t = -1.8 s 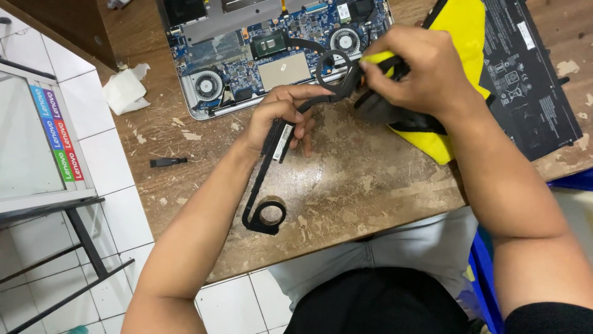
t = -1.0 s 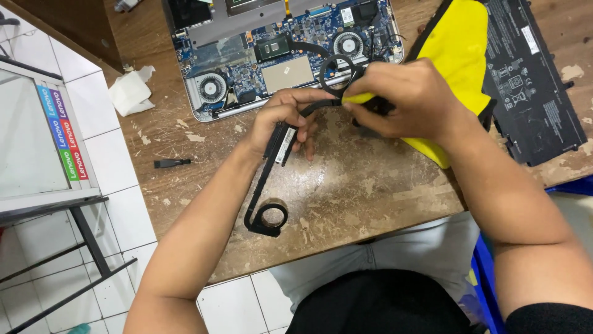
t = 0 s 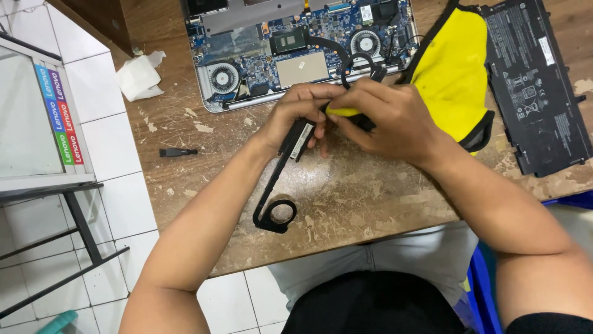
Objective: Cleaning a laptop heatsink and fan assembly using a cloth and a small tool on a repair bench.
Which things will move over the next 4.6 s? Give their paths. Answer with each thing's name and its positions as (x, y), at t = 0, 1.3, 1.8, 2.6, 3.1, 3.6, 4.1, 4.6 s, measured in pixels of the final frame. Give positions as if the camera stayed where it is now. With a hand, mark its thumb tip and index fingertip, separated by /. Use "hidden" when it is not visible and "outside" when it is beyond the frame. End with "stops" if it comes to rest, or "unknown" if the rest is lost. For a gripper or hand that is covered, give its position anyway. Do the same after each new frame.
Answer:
black laptop heatsink with heat pipe: (300, 137) (299, 137) (300, 139) (300, 139) (298, 139) (301, 138) (327, 109) (326, 103)
yellow cloth with black trim: (448, 79) (450, 79) (449, 78) (450, 78) (449, 77) (454, 76) (463, 78) (464, 76)
left hand: (317, 118)/(352, 93) (318, 118)/(352, 97) (314, 113)/(349, 97) (313, 112)/(348, 97) (309, 116)/(349, 94) (311, 116)/(351, 92) (325, 102)/(357, 81) (325, 98)/(349, 66)
right hand: (341, 112)/(340, 105) (341, 102)/(345, 97) (354, 102)/(357, 98) (357, 104)/(359, 101) (356, 112)/(359, 107) (356, 104)/(356, 81) (378, 77)/(386, 56) (379, 72)/(386, 59)

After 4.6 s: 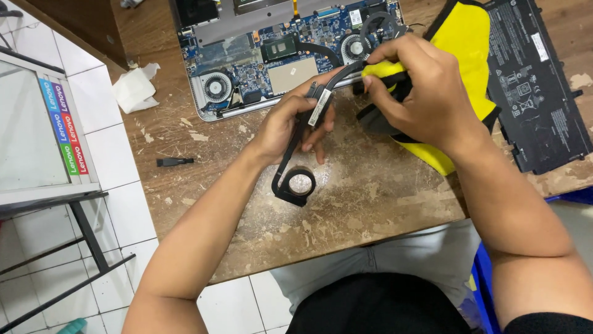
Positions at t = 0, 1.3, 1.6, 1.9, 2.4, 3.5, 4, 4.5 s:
left hand: (316, 101)/(339, 68) (316, 95)/(351, 71) (316, 94)/(353, 72) (315, 93)/(351, 72) (318, 98)/(352, 72) (323, 104)/(353, 74) (325, 105)/(351, 94) (322, 100)/(348, 95)
right hand: (367, 73)/(374, 60) (341, 99)/(341, 94) (345, 84)/(337, 83) (346, 84)/(345, 82) (359, 75)/(361, 72) (352, 76)/(356, 75) (341, 87)/(342, 84) (334, 97)/(332, 92)

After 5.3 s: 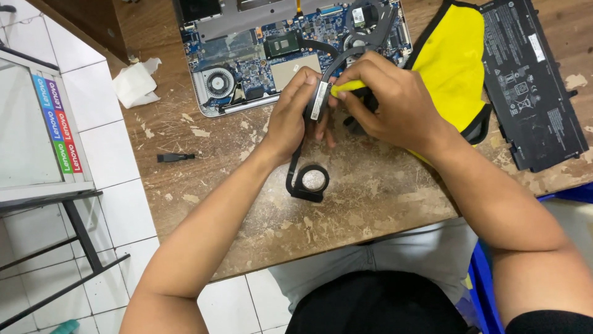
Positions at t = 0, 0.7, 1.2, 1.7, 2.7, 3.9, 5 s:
black laptop heatsink with heat pipe: (318, 100) (320, 101) (321, 103) (320, 105) (320, 105) (323, 95) (326, 91)
left hand: (317, 77)/(329, 88) (315, 77)/(330, 88) (302, 74)/(330, 90) (285, 72)/(332, 96) (286, 73)/(331, 99) (322, 87)/(336, 88) (321, 82)/(339, 75)
right hand: (343, 90)/(344, 80) (338, 94)/(335, 89) (340, 93)/(337, 87) (335, 108)/(333, 104) (335, 98)/(336, 97) (339, 83)/(339, 81) (331, 106)/(328, 102)

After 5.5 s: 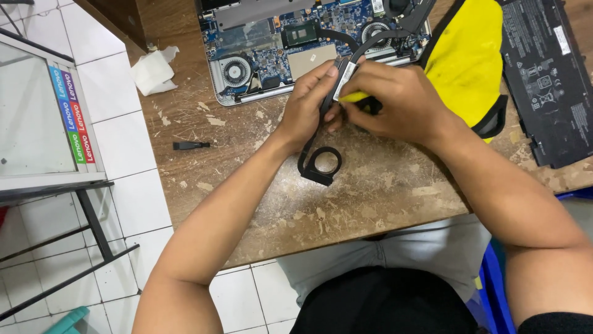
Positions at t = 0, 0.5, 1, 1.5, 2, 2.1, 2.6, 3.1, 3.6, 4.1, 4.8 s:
left hand: (337, 73)/(356, 65) (339, 75)/(357, 69) (339, 74)/(357, 73) (339, 74)/(355, 85) (338, 73)/(353, 85) (339, 73)/(355, 82) (338, 73)/(356, 81) (338, 73)/(356, 78) (331, 73)/(352, 65) (339, 75)/(355, 84) (338, 73)/(355, 82)
right hand: (348, 99)/(345, 95) (350, 98)/(348, 94) (358, 75)/(358, 72) (358, 70)/(362, 69) (357, 74)/(359, 72) (357, 74)/(359, 72) (360, 69)/(363, 68) (351, 91)/(350, 88) (345, 102)/(347, 95) (357, 74)/(361, 73) (360, 70)/(365, 68)

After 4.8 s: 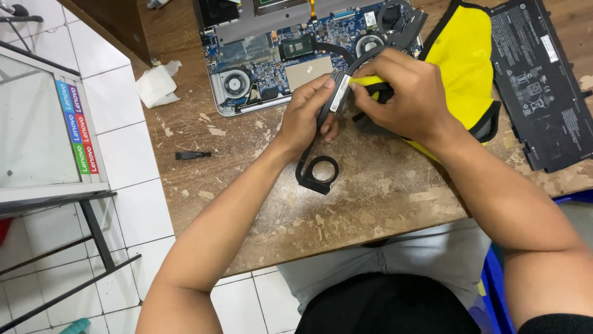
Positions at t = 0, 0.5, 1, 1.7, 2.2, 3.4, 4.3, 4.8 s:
black laptop heatsink with heat pipe: (338, 93) (337, 95) (339, 101) (332, 94) (327, 88) (329, 89) (349, 94) (346, 78)
yellow cloth with black trim: (456, 76) (458, 77) (453, 78) (478, 73) (482, 71) (480, 67) (472, 65) (473, 66)
left hand: (333, 84)/(351, 91) (330, 83)/(349, 71) (330, 90)/(349, 80) (328, 84)/(348, 77) (323, 79)/(343, 64) (336, 98)/(326, 88) (356, 108)/(358, 73) (347, 98)/(339, 53)
right hand: (354, 80)/(359, 78) (359, 79)/(366, 77) (355, 122)/(358, 115) (396, 94)/(392, 76) (401, 80)/(407, 47) (370, 112)/(366, 99) (372, 92)/(360, 70) (376, 92)/(376, 80)

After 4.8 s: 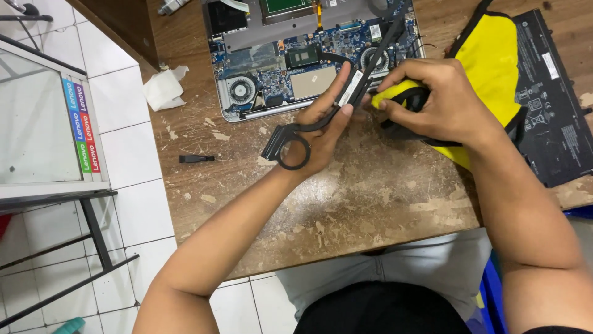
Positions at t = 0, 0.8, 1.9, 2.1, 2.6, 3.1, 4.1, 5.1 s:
black laptop heatsink with heat pipe: (352, 89) (352, 92) (357, 96) (357, 100) (354, 95) (357, 95) (361, 96) (362, 98)
left hand: (352, 109)/(346, 65) (351, 108)/(349, 70) (365, 124)/(354, 77) (367, 127)/(355, 80) (365, 120)/(349, 65) (367, 122)/(352, 66) (368, 122)/(357, 68) (369, 123)/(359, 69)
right hand: (381, 104)/(381, 91) (373, 88)/(379, 84) (372, 84)/(382, 82) (373, 85)/(382, 83) (372, 89)/(377, 85) (378, 81)/(381, 81) (382, 87)/(391, 79) (379, 90)/(391, 82)

